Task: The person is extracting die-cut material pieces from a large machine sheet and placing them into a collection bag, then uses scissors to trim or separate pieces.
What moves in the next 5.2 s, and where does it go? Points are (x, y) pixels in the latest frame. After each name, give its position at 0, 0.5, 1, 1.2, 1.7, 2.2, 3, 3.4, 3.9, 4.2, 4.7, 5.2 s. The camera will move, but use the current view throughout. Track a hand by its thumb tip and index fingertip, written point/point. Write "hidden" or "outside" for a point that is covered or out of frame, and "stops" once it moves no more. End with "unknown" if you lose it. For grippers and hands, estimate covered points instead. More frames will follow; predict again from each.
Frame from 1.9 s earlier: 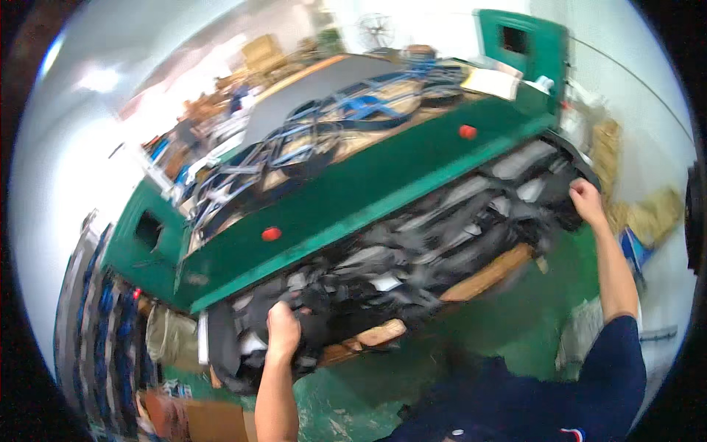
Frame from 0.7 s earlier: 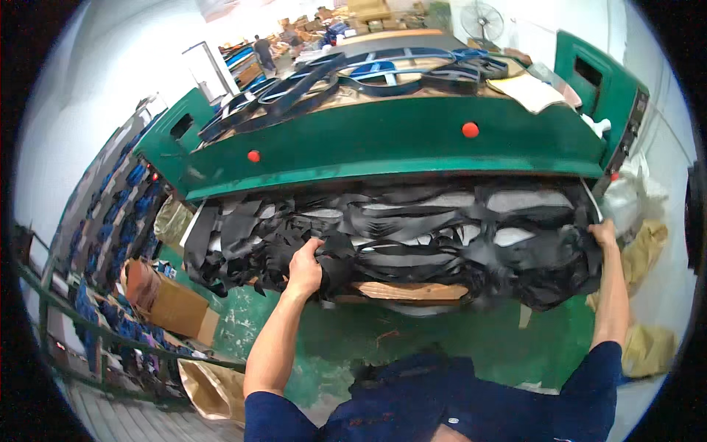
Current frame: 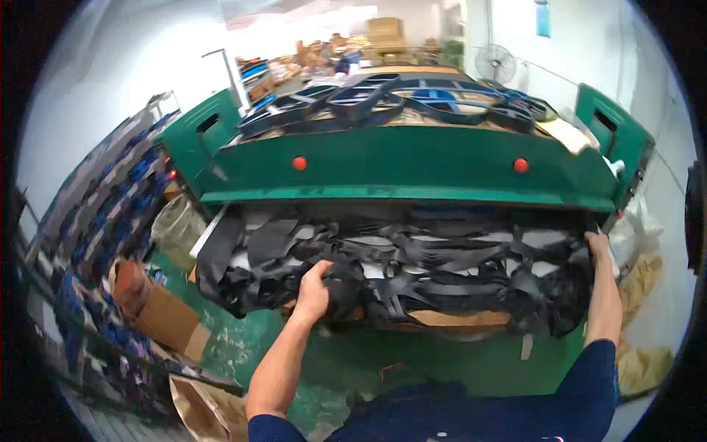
black die-cut scrap material: (398, 269) (423, 276) (423, 276) (424, 278) (426, 283) (416, 275) (416, 258) (421, 268) (413, 305) (405, 314) (379, 302) (369, 306)
white sliding cutting board: (398, 256) (398, 256) (398, 256) (398, 256) (398, 256) (438, 259) (414, 259) (426, 253) (429, 250) (400, 256) (409, 283) (409, 283)
left hand: (336, 279)/(338, 268) (348, 277)/(347, 265) (342, 274)/(338, 264) (343, 276)/(340, 267) (353, 280)/(350, 269) (356, 305)/(355, 283) (370, 293)/(366, 283) (358, 304)/(359, 288) (357, 328)/(347, 319) (344, 336)/(343, 326) (296, 269)/(293, 256) (278, 261)/(277, 252)
right hand: (587, 231)/(588, 230) (567, 243)/(573, 238) (549, 250)/(553, 245) (561, 247)/(564, 244) (598, 258)/(602, 256) (457, 318)/(459, 307) (440, 299)/(446, 298) (432, 312)/(441, 312) (428, 337)/(440, 336) (427, 344)/(442, 341) (367, 248)/(368, 235) (244, 140)/(256, 144)

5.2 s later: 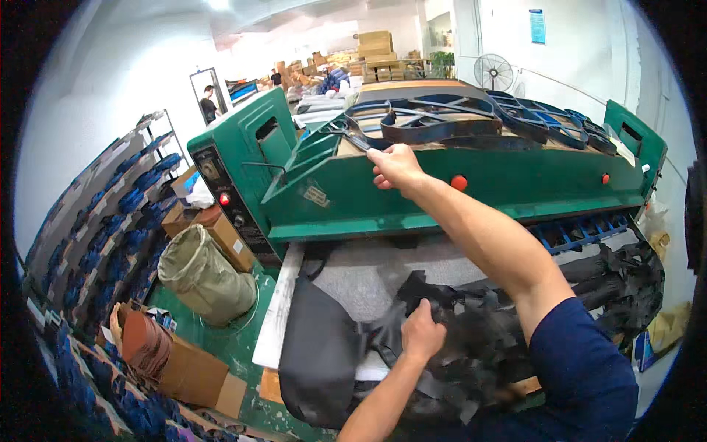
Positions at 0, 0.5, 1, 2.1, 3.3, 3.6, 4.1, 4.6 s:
black die-cut scrap material: (470, 337) (460, 340) (457, 344) (478, 323) (533, 337) stops
large black-handled scissors: (356, 135) (341, 140) (339, 144) (586, 303) (617, 248) (628, 235) (649, 238) (656, 232)
left hand: (434, 319)/(428, 308) (434, 323)/(428, 312) (430, 321)/(425, 311) (393, 303)/(391, 288) (622, 251)/(615, 255) (635, 236)/(628, 243) (652, 231)/(649, 238) (663, 233)/(659, 232)
right hand: (368, 155)/(376, 162) (355, 157)/(352, 166) (334, 155)/(334, 170) (618, 309)/(611, 321) (620, 281)/(617, 271) (634, 270)/(639, 251) (655, 260)/(656, 245) (658, 253)/(654, 246)

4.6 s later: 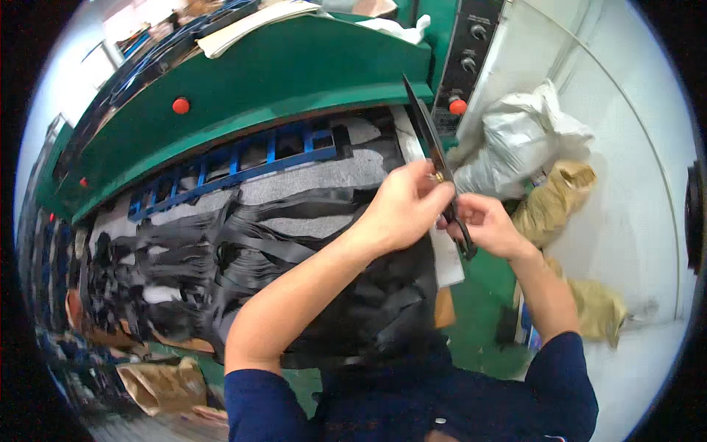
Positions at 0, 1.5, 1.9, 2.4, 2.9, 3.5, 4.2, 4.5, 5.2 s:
black die-cut scrap material: (260, 265) (251, 275) (256, 275) (255, 274) (248, 272) (248, 273) (246, 271) (274, 280) (270, 285)
large black-handled scissors: (440, 177) (439, 141) (431, 140) (419, 142) (413, 145) (413, 144) (433, 148) (431, 149) (439, 196)
left hand: (452, 189)/(449, 179) (376, 157)/(364, 149) (382, 153)/(372, 144) (378, 145)/(373, 150) (377, 148)/(375, 150) (379, 146)/(377, 150) (330, 150)/(330, 159) (293, 184)/(296, 195) (364, 199)/(335, 187)
right hand: (449, 229)/(442, 206) (468, 147)/(460, 155) (453, 144)/(449, 151) (434, 145)/(433, 152) (437, 152)/(429, 156) (430, 149)/(427, 154) (462, 165)/(448, 164) (461, 172)/(449, 167) (471, 228)/(458, 213)

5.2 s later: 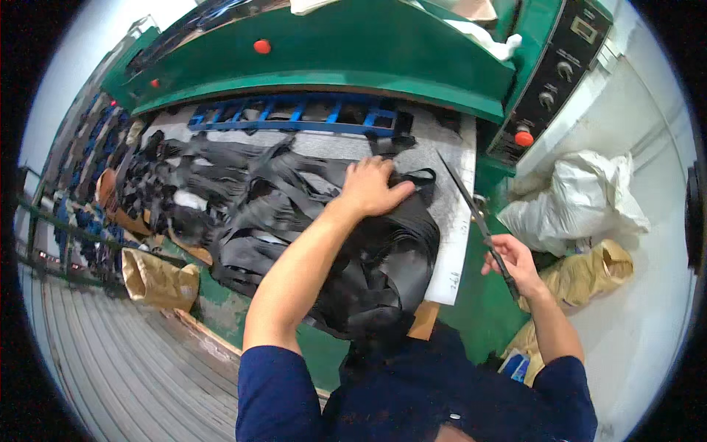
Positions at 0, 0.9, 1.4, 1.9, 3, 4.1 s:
black die-cut scrap material: (293, 227) (269, 212) (234, 215) (221, 220) (186, 198) (189, 183)
large black-handled scissors: (477, 218) (478, 200) (439, 216) (280, 185) (243, 175) (260, 163)
left hand: (408, 188)/(388, 165) (357, 205)/(343, 187) (271, 302)/(290, 244) (265, 263)/(270, 242) (165, 149)/(166, 132) (115, 124)/(124, 109)
right hand: (492, 262)/(487, 242) (483, 246)/(485, 228) (440, 264)/(454, 249) (289, 227)/(299, 217) (237, 215)/(270, 202) (265, 204)/(285, 180)

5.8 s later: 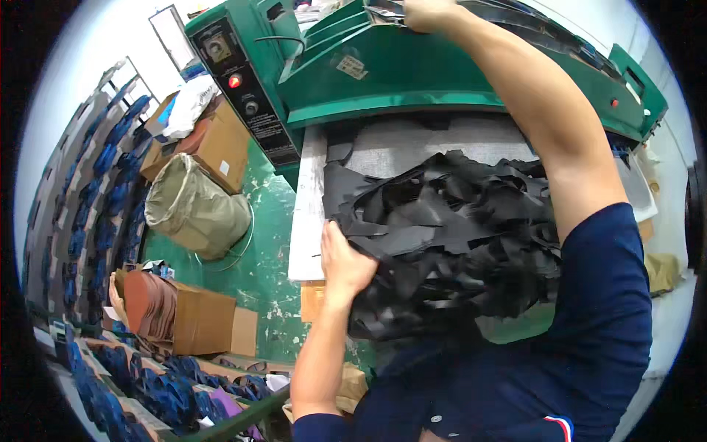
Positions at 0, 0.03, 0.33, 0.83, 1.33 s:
black die-cut scrap material: (447, 243) (451, 242) (455, 241) (478, 245) (460, 245)
large black-handled scissors: (389, 13) (398, 11) (404, 15) stops
left hand: (375, 241)/(339, 222) (380, 239)/(343, 220) (366, 234)/(331, 221) (364, 253)/(337, 217) (339, 147)/(315, 143)
right hand: (409, 19)/(416, 16) (414, 18)/(421, 13) (505, 58)/(506, 47) (574, 241)/(571, 221) (560, 238)/(561, 215)

